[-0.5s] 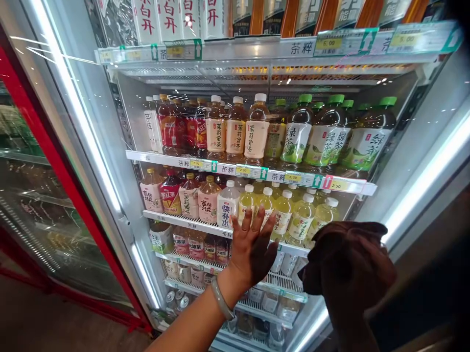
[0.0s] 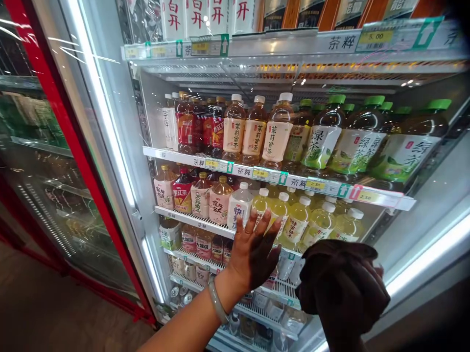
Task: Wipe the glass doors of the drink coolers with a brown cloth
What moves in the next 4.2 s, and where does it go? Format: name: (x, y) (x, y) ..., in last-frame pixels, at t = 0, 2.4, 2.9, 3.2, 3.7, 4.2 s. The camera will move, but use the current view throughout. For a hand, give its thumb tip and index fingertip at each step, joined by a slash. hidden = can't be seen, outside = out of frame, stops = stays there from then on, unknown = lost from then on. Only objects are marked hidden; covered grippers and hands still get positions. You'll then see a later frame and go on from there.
brown cloth: hidden hidden (290, 256) (273, 238) (253, 223) (244, 210)
left hand: (272, 244)/(278, 221) (251, 235)/(255, 215) (252, 237)/(256, 217) (246, 239)/(248, 216) (226, 233)/(226, 212) (217, 237)/(212, 216)

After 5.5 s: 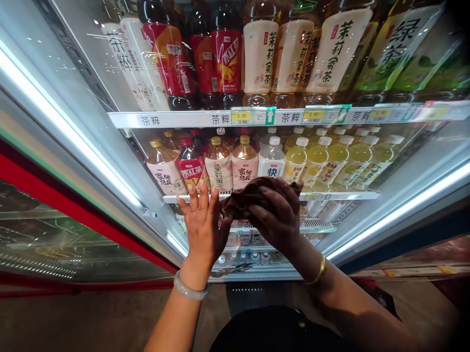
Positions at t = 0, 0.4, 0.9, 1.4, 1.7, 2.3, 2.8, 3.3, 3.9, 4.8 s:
brown cloth: (261, 198) (230, 200) (198, 202) (190, 209) (199, 210) (224, 218) (247, 222) (269, 218) (302, 210) (355, 214)
left hand: (224, 211)/(214, 190) (203, 210)/(183, 188) (172, 215)/(148, 191) (173, 222)/(144, 205) (186, 224)/(159, 207) (204, 231)/(185, 210) (222, 230)/(207, 209) (239, 230)/(230, 212) (271, 229)/(272, 210) (326, 228)/(342, 209)
right hand: (248, 210)/(247, 207) (220, 214)/(215, 212) (189, 215)/(181, 212) (184, 223)/(174, 221) (194, 226)/(184, 226) (218, 232)/(212, 232) (240, 233)/(234, 232) (261, 230)/(258, 227) (290, 224)/(291, 221) (337, 227)/(335, 223)

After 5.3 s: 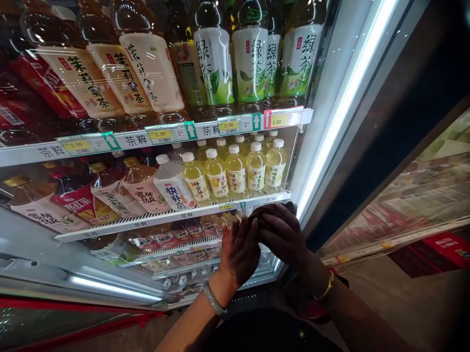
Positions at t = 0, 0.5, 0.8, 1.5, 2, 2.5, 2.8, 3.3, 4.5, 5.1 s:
brown cloth: (272, 215) (293, 209) (298, 201) (304, 216) (302, 218) (295, 217) (287, 228) (266, 235) hidden (220, 270)
left hand: (250, 239)/(253, 224) (274, 230)/(284, 213) (278, 226)/(282, 207) (280, 230)/(286, 215) (274, 235)/(276, 220) (268, 242)/(267, 226) (263, 244)/(262, 226) (244, 257)/(236, 240) (218, 253)/(205, 252) (213, 274)/(209, 270)
right hand: (260, 233)/(256, 232) (285, 227)/(280, 226) (287, 222)/(285, 219) (299, 227)/(298, 228) (294, 229)/(293, 228) (288, 230)/(287, 227) (281, 239)/(278, 239) (257, 243)/(254, 241) unknown

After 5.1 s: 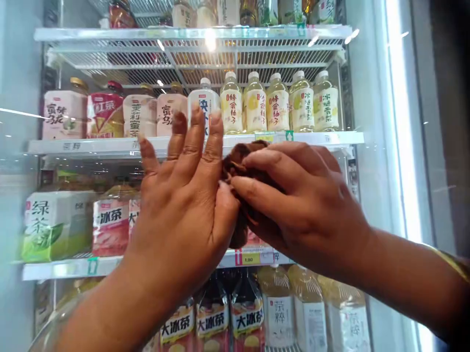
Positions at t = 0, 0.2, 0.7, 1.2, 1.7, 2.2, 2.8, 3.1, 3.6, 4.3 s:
brown cloth: (253, 186) (277, 155) (258, 157) (224, 139) (167, 148) (124, 139) (112, 165) (75, 197) (92, 202) (19, 188)
left hand: (235, 183)/(233, 120) (235, 188)/(237, 135) (212, 180)/(211, 137) (186, 193)/(192, 152) (141, 174)/(145, 134) (127, 158)/(136, 101) (162, 202)/(151, 160) (129, 221)/(116, 187) (123, 223)/(115, 185) (58, 216)/(40, 179)
right hand: (247, 197)/(238, 175) (261, 175)/(261, 143) (245, 167)/(235, 144) (222, 158)/(210, 132) (171, 149)/(165, 134) (151, 162)/(147, 130) (133, 143)/(126, 132) (98, 197)/(99, 161) (130, 188)/(112, 157) (117, 205)/(108, 170)

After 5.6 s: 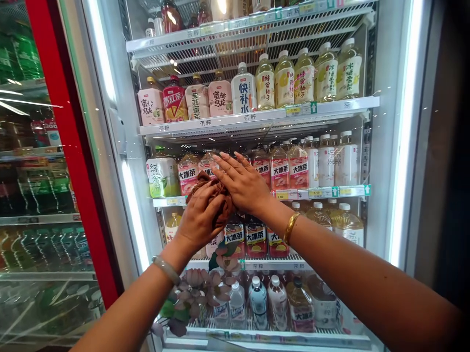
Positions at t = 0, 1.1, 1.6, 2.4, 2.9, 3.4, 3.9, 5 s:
brown cloth: (213, 196) (242, 189) (257, 197) (285, 208) (296, 209) (321, 205) (343, 206) (360, 208)
right hand: (223, 183)/(210, 169) (235, 235)/(236, 197) (249, 215)/(247, 208) (280, 218)/(277, 211) (292, 224)/(289, 216) (317, 219)/(308, 214) (340, 223)/(330, 210) (354, 224)/(345, 212)

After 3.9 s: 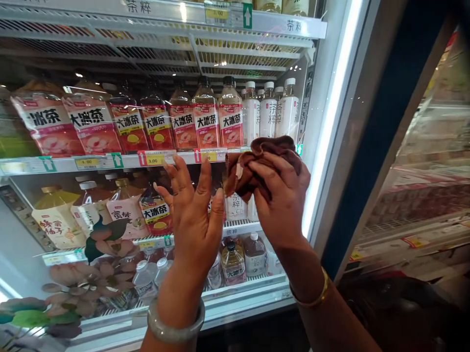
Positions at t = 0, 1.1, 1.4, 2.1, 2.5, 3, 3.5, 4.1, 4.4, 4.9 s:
brown cloth: (261, 164) (279, 167) (293, 174) (279, 185) (286, 182) (275, 186) (259, 202) (281, 189) (252, 200) (229, 203)
left hand: (223, 195)/(205, 159) (251, 198)/(235, 162) (262, 199)/(242, 163) (268, 205)/(256, 171) (269, 211)/(255, 177) (263, 213)/(248, 180) (240, 211)/(231, 181) (236, 211)/(232, 180) (229, 211)/(227, 180) (207, 217)/(197, 187)
right hand: (256, 186)/(244, 170) (272, 186)/(263, 173) (284, 191)/(275, 183) (271, 205)/(262, 202) (280, 201)/(272, 195) (270, 207)/(263, 201) (259, 218)/(251, 215) (269, 206)/(264, 200) (246, 217)/(237, 211) (222, 220)/(213, 215)

